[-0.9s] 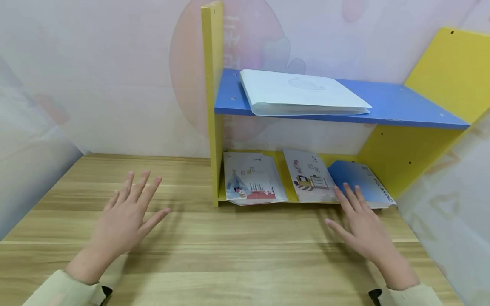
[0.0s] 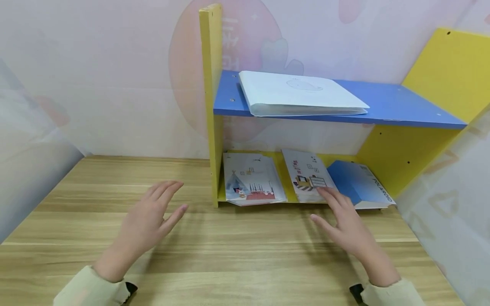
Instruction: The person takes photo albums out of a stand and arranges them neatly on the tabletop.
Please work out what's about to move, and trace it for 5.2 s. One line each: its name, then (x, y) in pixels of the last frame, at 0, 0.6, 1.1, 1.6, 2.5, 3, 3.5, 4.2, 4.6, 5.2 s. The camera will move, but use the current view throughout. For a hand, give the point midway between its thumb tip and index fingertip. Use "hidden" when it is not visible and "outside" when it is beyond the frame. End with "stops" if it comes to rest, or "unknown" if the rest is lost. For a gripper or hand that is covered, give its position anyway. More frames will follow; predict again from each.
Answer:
left hand: (178, 195) (197, 199) (209, 199) (218, 199) (223, 197) (223, 196) (221, 197) stops
right hand: (306, 202) (294, 202) (284, 202) (277, 201) (276, 198) (274, 200) (271, 203) (270, 197) stops

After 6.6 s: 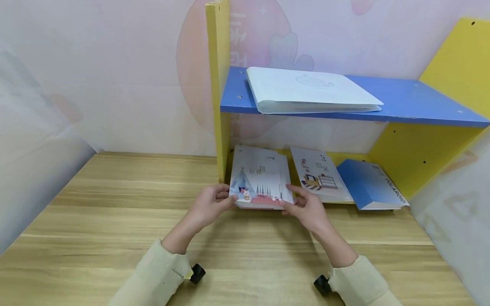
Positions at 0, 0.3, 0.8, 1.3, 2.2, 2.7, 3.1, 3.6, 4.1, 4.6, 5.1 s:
white photo album with blue tent illustration: (261, 177) (262, 173) (266, 172) (270, 176) (267, 187) (268, 194) (267, 202) (257, 215) (248, 216) (235, 216) (219, 213)
left hand: (229, 193) (230, 192) (233, 194) (235, 199) (231, 212) (229, 222) (224, 230) (212, 248) (199, 250) (184, 250) (168, 247)
right hand: (278, 193) (279, 192) (285, 192) (292, 191) (289, 202) (291, 211) (289, 219) (282, 231) (272, 232) (260, 232) (244, 230)

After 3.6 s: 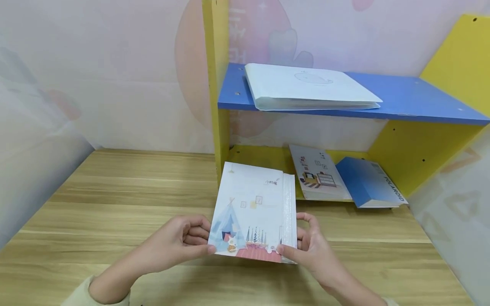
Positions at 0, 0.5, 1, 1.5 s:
white photo album with blue tent illustration: (255, 212) (246, 213) (232, 213) (216, 210)
left hand: (209, 245) (196, 248) (182, 247) (165, 244)
right hand: (279, 228) (270, 230) (258, 229) (241, 227)

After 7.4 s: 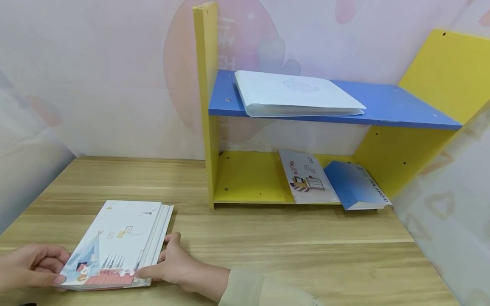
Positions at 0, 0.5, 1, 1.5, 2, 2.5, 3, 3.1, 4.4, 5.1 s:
right hand: (144, 253) (154, 252) (161, 255) (181, 243) (209, 224) (241, 200) (266, 191) (271, 190) (316, 177) (323, 181)

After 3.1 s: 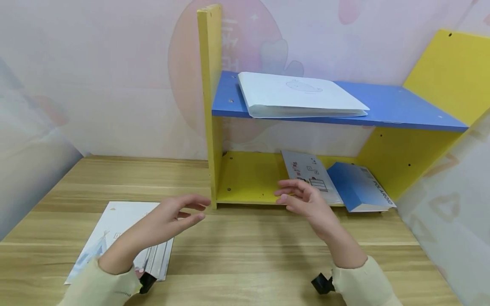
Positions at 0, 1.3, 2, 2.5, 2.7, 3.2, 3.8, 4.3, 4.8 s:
white photo album with yellow armchair and dresser illustration: (310, 176) (310, 176) (310, 176) (309, 178) (310, 178) (309, 178) (308, 179) (307, 186) (307, 187)
left hand: (202, 210) (253, 201) (280, 195) (287, 188) (287, 188) (286, 189) (284, 190) (281, 194) (281, 194)
right hand: (273, 190) (319, 178) (326, 183) (325, 187) (324, 187) (321, 190) (322, 192) (322, 198) (321, 200)

